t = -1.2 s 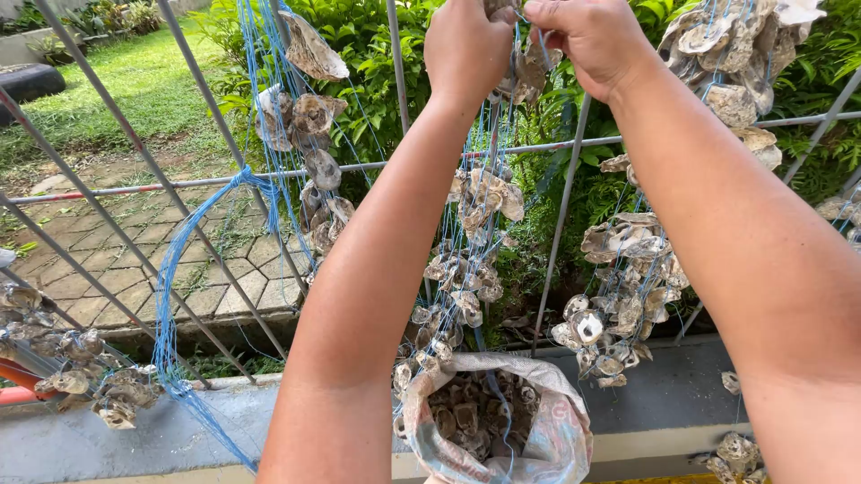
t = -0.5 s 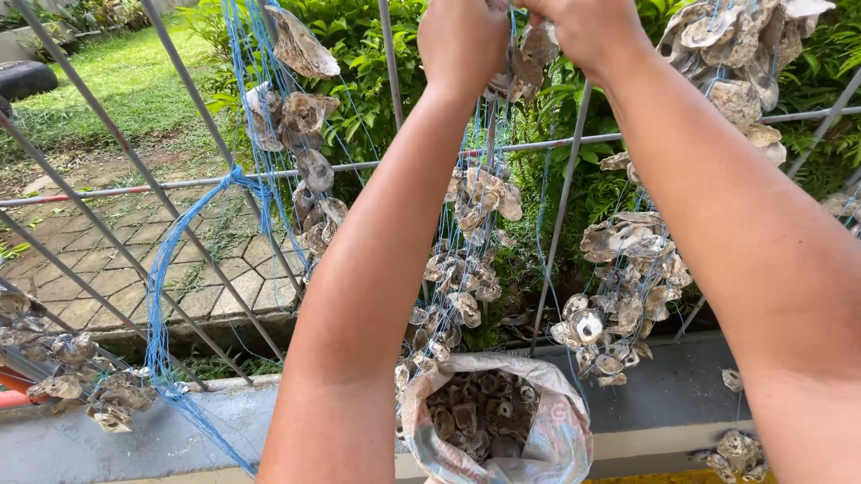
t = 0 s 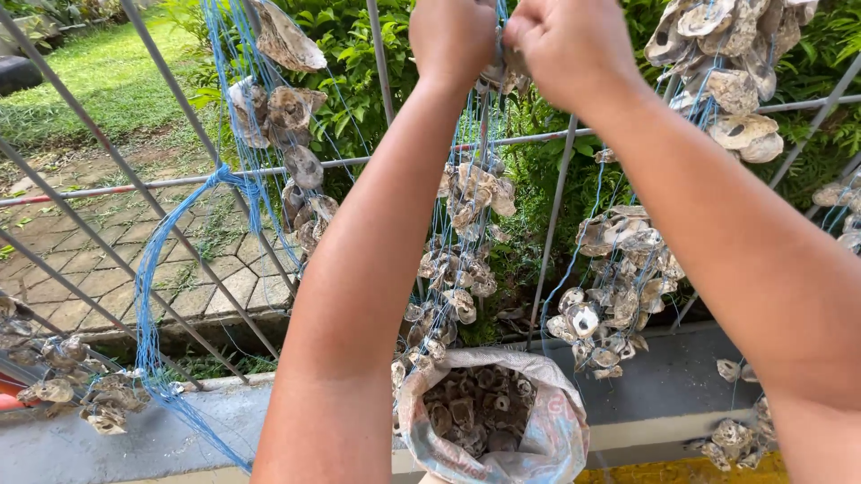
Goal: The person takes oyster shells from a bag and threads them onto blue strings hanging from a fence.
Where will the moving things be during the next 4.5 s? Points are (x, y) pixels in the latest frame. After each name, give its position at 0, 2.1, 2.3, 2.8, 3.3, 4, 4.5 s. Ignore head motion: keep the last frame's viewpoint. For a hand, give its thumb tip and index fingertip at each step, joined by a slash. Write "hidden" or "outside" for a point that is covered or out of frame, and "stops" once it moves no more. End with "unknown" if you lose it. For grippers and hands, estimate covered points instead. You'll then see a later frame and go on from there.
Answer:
blue string: (581, 242) (509, 421) (514, 318) (615, 444) outside (453, 397) (431, 378)
left hand: outside/(475, 2) (525, 339)/(547, 309) (502, 398)/(521, 373) (472, 413)/(477, 406) (424, 422)/(418, 400) (500, 399)/(499, 405) (444, 418)/(443, 413)
right hand: (508, 28)/(516, 32) (536, 310)/(531, 317) (547, 424)/(535, 416) outside outside (795, 483)/outside (605, 438)/(605, 425)

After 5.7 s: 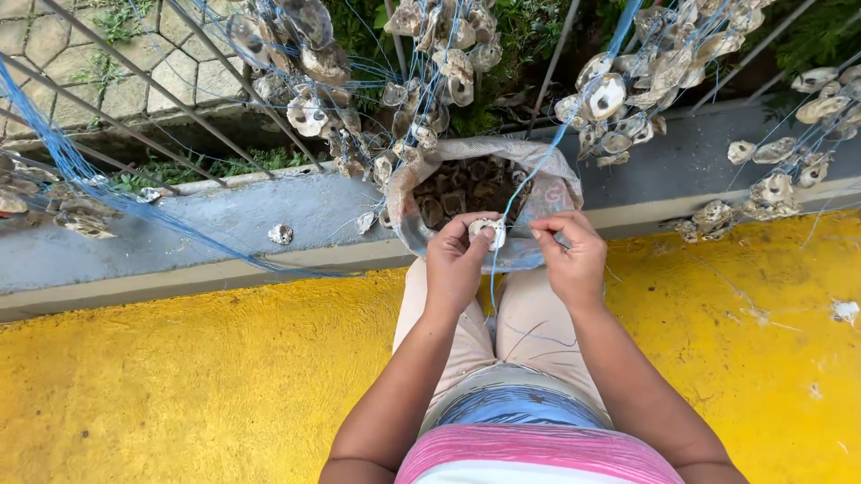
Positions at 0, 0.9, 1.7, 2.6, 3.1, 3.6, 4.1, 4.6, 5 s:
blue string: (518, 195) (546, 190) (491, 208) (480, 107) (571, 129) (551, 125) (595, 42) outside outside
small white oyster shell: (486, 233) (492, 241) (463, 244) (461, 173) (549, 182) (548, 75) outside outside outside
left hand: (490, 233)/(495, 219) (496, 240)/(494, 232) (467, 241)/(466, 237) (455, 177)/(450, 142) (531, 188)/(554, 157) (533, 4)/outside outside outside outside
right hand: (536, 233)/(536, 226) (513, 249)/(508, 217) (697, 215)/(698, 196) (546, 336)/(541, 331) (544, 235)/(532, 206) (556, 213)/(548, 204) outside (577, 19)/outside outside

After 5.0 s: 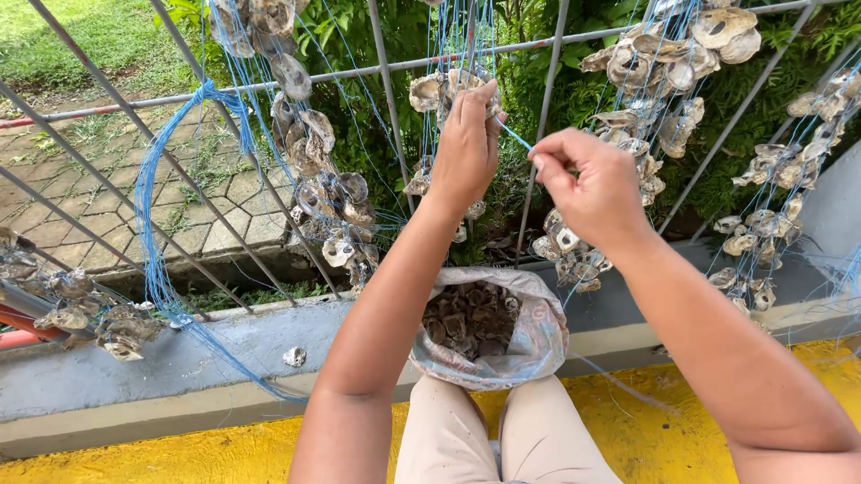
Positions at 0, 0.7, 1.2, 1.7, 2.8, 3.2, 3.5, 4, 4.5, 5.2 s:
blue string: (519, 140) (495, 62) (511, 68) (523, 68) (537, 192) (520, 213) (515, 255) (556, 332) (592, 376) (627, 393)
small white oyster shell: (494, 110) (494, 102) (501, 99) (512, 98) (510, 78) (502, 105) hidden hidden hidden hidden
left hand: (495, 114)/(491, 82) (486, 76)/(509, 88) (496, 67)/(511, 74) (505, 71)/(512, 69) (509, 57)/(524, 54) (502, 77)/(515, 84) (487, 112)/(494, 119) (548, 418)/(548, 402) (429, 401)/(430, 398) (474, 376)/(479, 377)
right hand: (539, 159)/(535, 153) (503, 46)/(508, 37) (531, 51)/(537, 45) (539, 58)/(535, 69) (555, 314)/(543, 309) (540, 349)/(533, 340) (532, 366)/(523, 357) (553, 376)/(540, 381) (637, 344)/(626, 346) (546, 393)/(542, 388)

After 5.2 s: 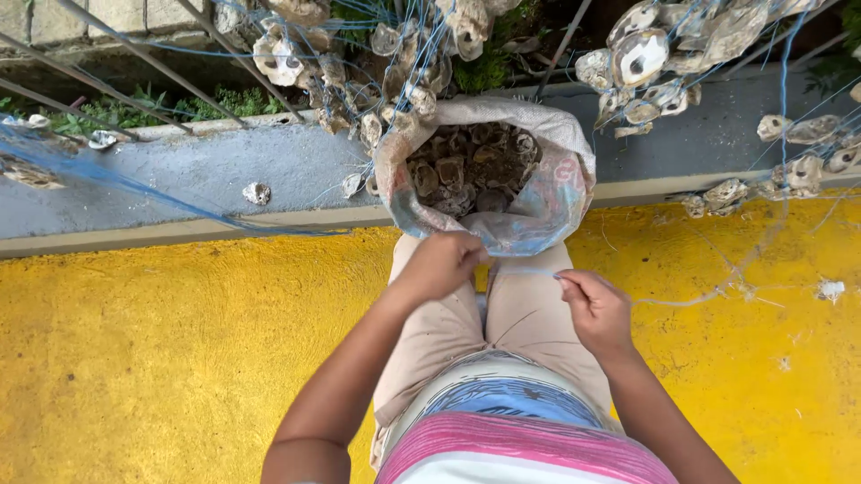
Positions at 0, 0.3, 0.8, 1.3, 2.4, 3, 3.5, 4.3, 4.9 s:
blue string: (673, 302) (699, 228) (710, 173) (704, 170) (618, 194) (609, 201) (612, 202) (485, 167) (494, 189)
round white-grey oyster shell: hidden hidden hidden (506, 156) (494, 220) (490, 218) (490, 218) (501, 227) (495, 157)
left hand: (477, 258)/(483, 257) (472, 145)/(477, 142) (514, 145)/(516, 137) (502, 156)/(506, 151) (495, 225)/(504, 210) (491, 220)/(503, 205) (490, 220)/(504, 205) (504, 232)/(510, 223) (464, 167)/(483, 147)
right hand: (563, 281)/(560, 274) (591, 279)/(590, 272) (593, 268)/(592, 261) (593, 220)/(591, 213) (536, 228)/(531, 222) (534, 230)/(528, 223) (528, 232)/(521, 225) (515, 244)/(512, 222) (617, 287)/(660, 266)

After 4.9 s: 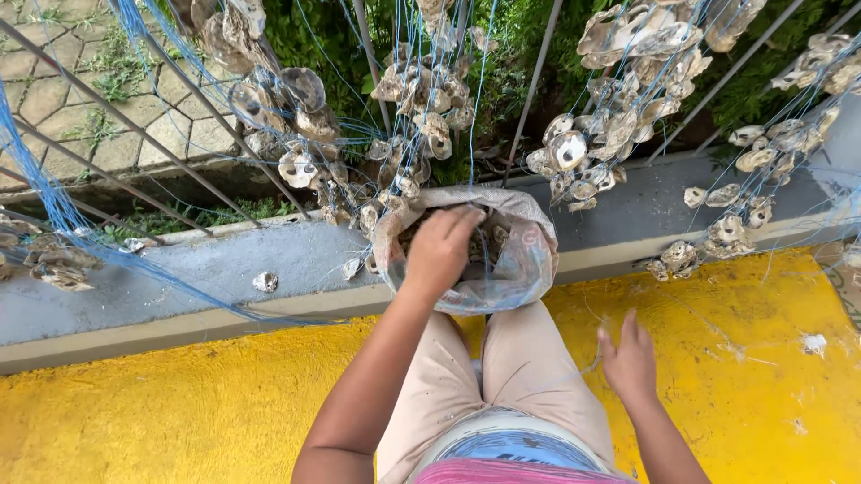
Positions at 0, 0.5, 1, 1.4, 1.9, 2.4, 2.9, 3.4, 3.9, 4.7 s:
blue string: (482, 249) (506, 233) (517, 222) (514, 210) (548, 11) (561, 14) (549, 179) (587, 203) (542, 188) (561, 156)
round white-grey oyster shell: (479, 215) (497, 188) (523, 150) (520, 135) (516, 118) (536, 109) (527, 105) (490, 103) (520, 116) (531, 91)
left hand: (457, 225)/(470, 208) (489, 208)/(492, 174) (512, 150)/(515, 110) (512, 131)/(516, 108) (520, 99)/(527, 104) (532, 89)/(529, 89) (530, 92)/(533, 93) (494, 95)/(495, 94) (523, 107)/(520, 109) (494, 152)/(509, 162)
right hand: (601, 332)/(634, 311) (517, 284)/(512, 274) (516, 311)/(505, 298) (564, 304)/(548, 291) (566, 29)/(553, 32) (557, 57)/(552, 28) (562, 264)/(563, 262) (662, 277)/(648, 284) (579, 220)/(597, 172) (551, 168)/(547, 172)

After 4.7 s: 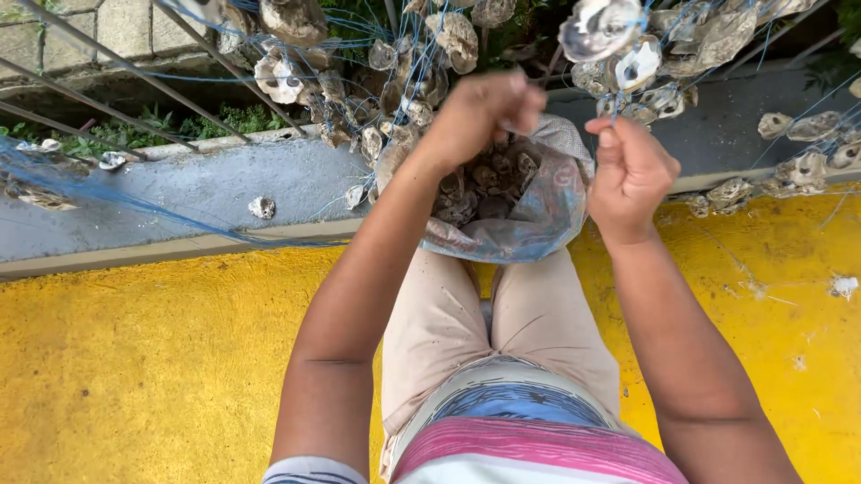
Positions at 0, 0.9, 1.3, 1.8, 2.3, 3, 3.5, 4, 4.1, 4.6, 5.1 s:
blue string: (619, 105) (625, 76) (578, 103) (526, 234) (518, 253) (649, 262) (563, 224) (481, 194) (481, 199) (524, 185) (495, 233)
cream oyster shell: hidden hidden (487, 174) (457, 160) (496, 200) (476, 193) (468, 234) (480, 260) (485, 263) (506, 269) (475, 203)
left hand: (522, 85)/(540, 99) (491, 176)/(487, 169) (493, 168)/(507, 160) (456, 151)/(456, 156) (501, 190)/(513, 186) (479, 185)/(484, 178) (477, 236)/(476, 207) (492, 267)/(494, 223) (495, 270)/(506, 234) (512, 269)/(521, 261) (460, 212)/(475, 190)
right hand: (602, 124)/(594, 126) (603, 121)/(596, 121) (557, 178)/(545, 166) (641, 312)/(623, 304) (532, 264)/(551, 212) outside (618, 227)/(616, 216) (582, 229)/(576, 223) (581, 229)/(575, 223) (537, 251)/(529, 235) (621, 311)/(596, 317)

